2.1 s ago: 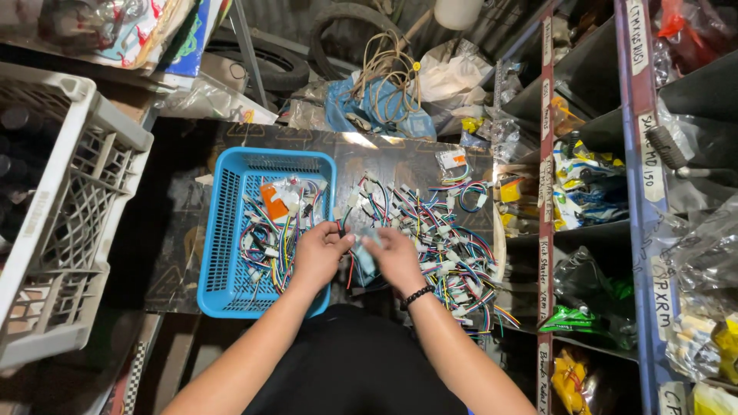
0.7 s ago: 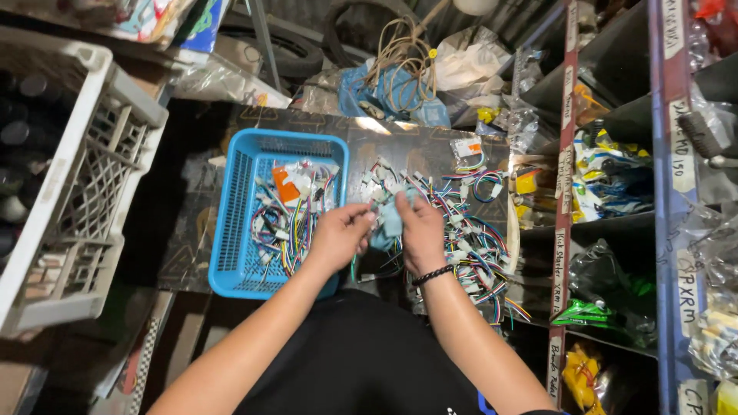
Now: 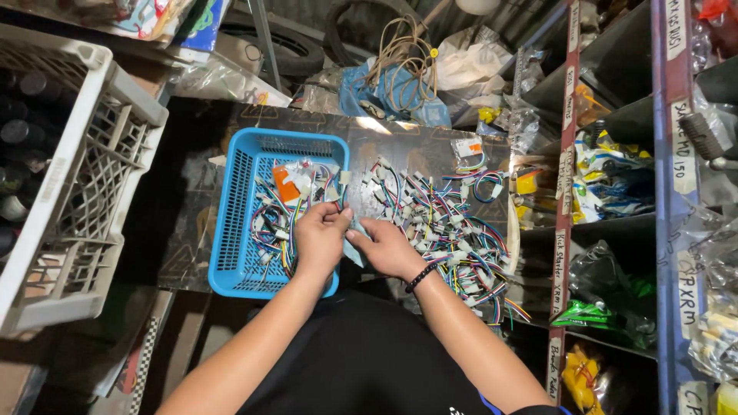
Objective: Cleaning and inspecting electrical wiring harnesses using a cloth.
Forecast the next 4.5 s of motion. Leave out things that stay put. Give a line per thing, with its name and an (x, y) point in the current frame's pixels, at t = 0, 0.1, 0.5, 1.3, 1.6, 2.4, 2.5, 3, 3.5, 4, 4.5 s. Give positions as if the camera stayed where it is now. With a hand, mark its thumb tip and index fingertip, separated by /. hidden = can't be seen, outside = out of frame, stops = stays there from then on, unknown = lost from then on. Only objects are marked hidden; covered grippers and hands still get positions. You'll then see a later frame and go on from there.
light blue cloth: (355, 242) (353, 243) (370, 255) (351, 249) (351, 249) (363, 249) (364, 247) (368, 246) (367, 257) (375, 245) (376, 245)
red and green wire harness with black sleeve: (343, 205) (338, 206) (339, 211) (327, 211) (334, 213) (350, 230) (353, 230) (353, 232) (349, 235) (353, 237) (356, 235)
left hand: (350, 214)/(345, 210) (346, 208)/(343, 207) (342, 204)/(343, 197) (326, 204)/(317, 195) (333, 202)/(324, 195) (354, 214)/(344, 207) (353, 211)/(344, 204) (354, 213)/(346, 205) (351, 215)/(341, 207) (356, 228)/(356, 217) (357, 222)/(351, 207)
right hand: (351, 238)/(366, 247) (351, 236)/(368, 246) (362, 234)/(362, 247) (348, 245)/(366, 257) (354, 234)/(353, 249) (356, 233)/(364, 246) (357, 232)/(360, 238) (361, 226)/(362, 227) (356, 246)/(359, 245) (374, 218)/(372, 223) (366, 222)/(365, 236)

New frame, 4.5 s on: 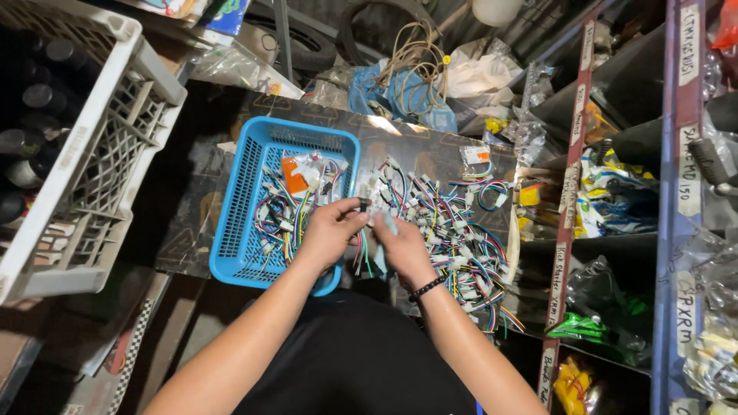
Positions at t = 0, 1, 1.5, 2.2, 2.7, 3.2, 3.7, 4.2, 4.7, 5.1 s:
light blue cloth: (383, 242) (376, 249) (378, 255) (376, 253) (360, 257) (372, 247) (375, 240) (373, 242) (367, 252) (380, 242)
red and green wire harness with black sleeve: (363, 231) (357, 220) (355, 223) (355, 226) (343, 214) (353, 220) (357, 222) (357, 227) (349, 236) (367, 228)
left hand: (365, 217)/(360, 203) (359, 218)/(360, 200) (352, 217)/(349, 202) (354, 213)/(349, 202) (342, 203)/(340, 195) (354, 209)/(353, 196) (356, 210)/(355, 200) (356, 216)/(354, 210) (351, 222)/(348, 215) (368, 218)/(364, 208)
right hand: (375, 219)/(372, 232) (377, 223)/(372, 230) (364, 231)/(366, 235) (370, 229)/(369, 232) (356, 240)/(350, 230) (360, 243)/(365, 233) (362, 224)/(368, 215) (366, 240)/(365, 238) (365, 255)/(360, 254) (373, 223)/(372, 219)

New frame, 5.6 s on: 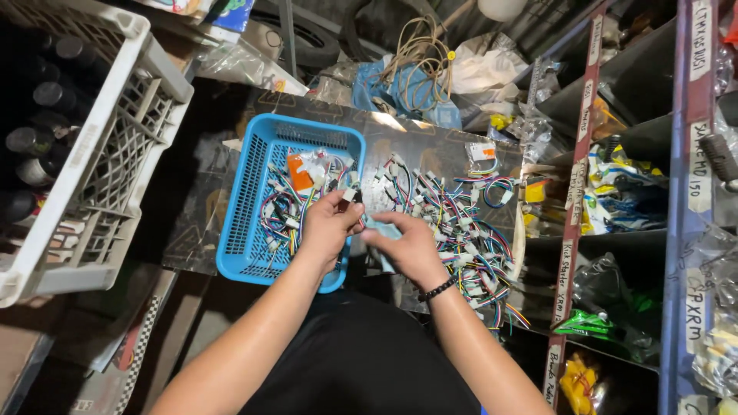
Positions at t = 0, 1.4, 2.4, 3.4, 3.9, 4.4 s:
light blue cloth: (384, 237) (375, 242) (386, 260) (404, 244) (398, 240) (364, 240)
red and green wire harness with black sleeve: (359, 213) (342, 222) (355, 222) (341, 213) (362, 224) (328, 225)
left hand: (361, 207)/(356, 195) (339, 208)/(335, 204) (355, 206)/(350, 199) (340, 198)/(335, 190) (363, 212)/(354, 202) (324, 213)/(315, 201)
right hand: (364, 237)/(372, 218) (362, 233)/(366, 237) (382, 225)/(376, 236) (393, 246)/(393, 248) (382, 239)/(380, 242) (347, 249)/(355, 243)

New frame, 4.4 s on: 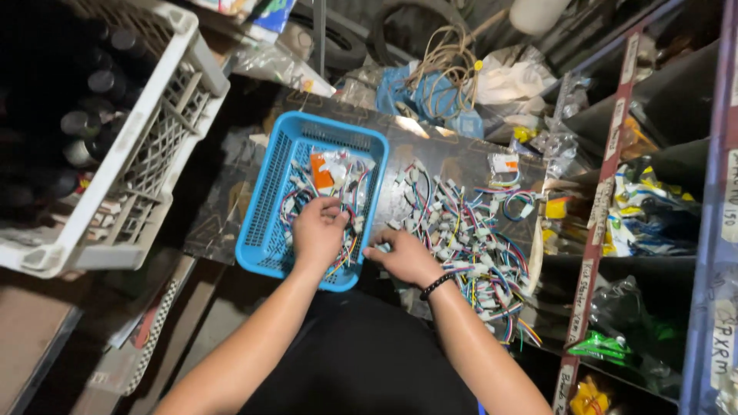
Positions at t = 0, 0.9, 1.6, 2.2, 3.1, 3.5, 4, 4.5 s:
light blue cloth: (384, 247) (472, 267) (492, 243) (459, 242) (462, 210) (420, 243) (471, 217) (434, 237)
multicolored wire harness with white connector: hidden (454, 253) (472, 232) (435, 228) (421, 228) (415, 229) (430, 234) (426, 228)
left hand: (346, 216)/(338, 204) (451, 262)/(444, 253) (471, 236)/(465, 220) (426, 232)/(426, 214) (411, 229)/(413, 221) (419, 234)/(417, 226) (421, 233)/(417, 230) (421, 232)/(414, 233)
right hand: (367, 254)/(374, 249) (475, 280)/(466, 265) (491, 248)/(477, 225) (467, 229)/(465, 205) (493, 190)/(486, 191) (423, 210)/(421, 211) (505, 192)/(495, 193) (433, 202)/(434, 204)

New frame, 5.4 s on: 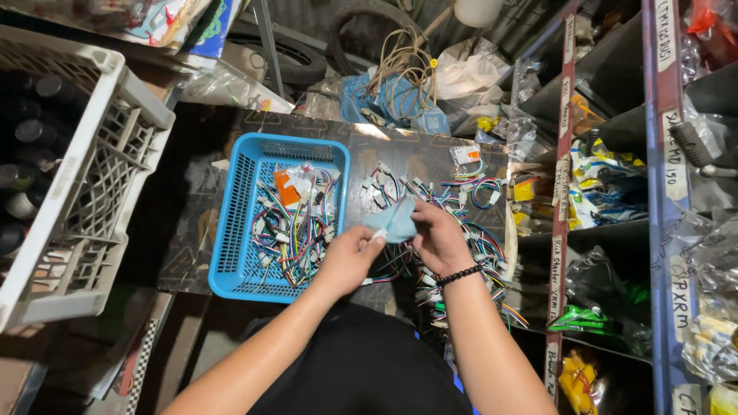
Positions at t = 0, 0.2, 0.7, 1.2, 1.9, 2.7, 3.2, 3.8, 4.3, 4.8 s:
light blue cloth: (394, 221) (396, 220) (381, 220) (414, 200) (418, 201) (390, 242) (381, 235) (414, 216) (390, 225) (410, 209)
multicolored wire harness with white connector: (384, 233) (384, 222) (381, 230) (396, 234) (399, 228) (379, 238) (366, 243) (380, 226) (378, 230) (390, 225)
left hand: (383, 243)/(379, 243) (377, 240)/(374, 239) (382, 242)/(382, 240) (384, 251)/(384, 251) (392, 244)/(389, 244) (375, 239)/(371, 246) (358, 229)/(360, 224) (369, 234)/(375, 221) (374, 239)/(374, 235) (384, 235)/(383, 231)
right hand: (412, 216)/(406, 200) (415, 208)/(409, 200) (393, 205)/(392, 226) (429, 188)/(433, 206) (432, 194)/(434, 197) (387, 254)/(390, 251) (370, 253)/(371, 251) (414, 212)/(410, 221) (386, 226)/(385, 221) (414, 200)/(420, 209)

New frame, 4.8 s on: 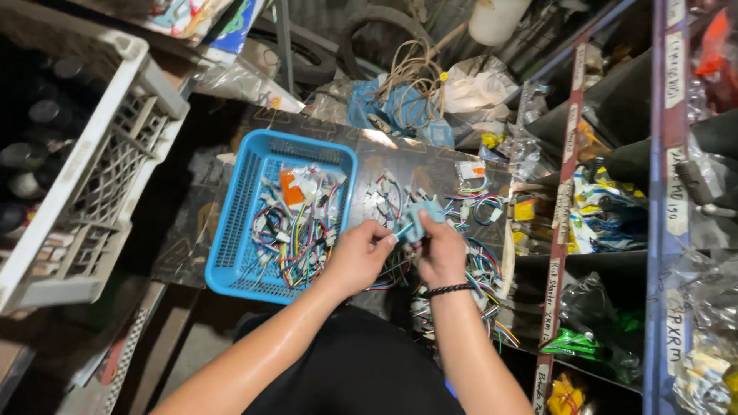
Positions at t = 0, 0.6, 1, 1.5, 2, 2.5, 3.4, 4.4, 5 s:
light blue cloth: (420, 219) (398, 232) (432, 214) (401, 212) (343, 243) (365, 229) (368, 233) (367, 225) (369, 227)
multicolored wire harness with white connector: (399, 233) (385, 230) (376, 230) (364, 225) (334, 228) (350, 223) (346, 238) (349, 232) (350, 225)
left hand: (393, 243)/(391, 239) (381, 234)/(385, 236) (379, 240)/(372, 238) (357, 241)/(359, 243) (336, 236)/(332, 227) (348, 237)/(344, 222) (347, 249)/(348, 235) (351, 246)/(350, 224) (350, 234)/(348, 226)
right hand: (424, 210)/(429, 220) (396, 226)/(395, 222) (436, 196)/(440, 215) (405, 196)/(404, 202) (339, 226)/(340, 233) (369, 212)/(364, 224) (353, 232)/(356, 234) (357, 211)/(360, 227) (365, 218)/(362, 223)

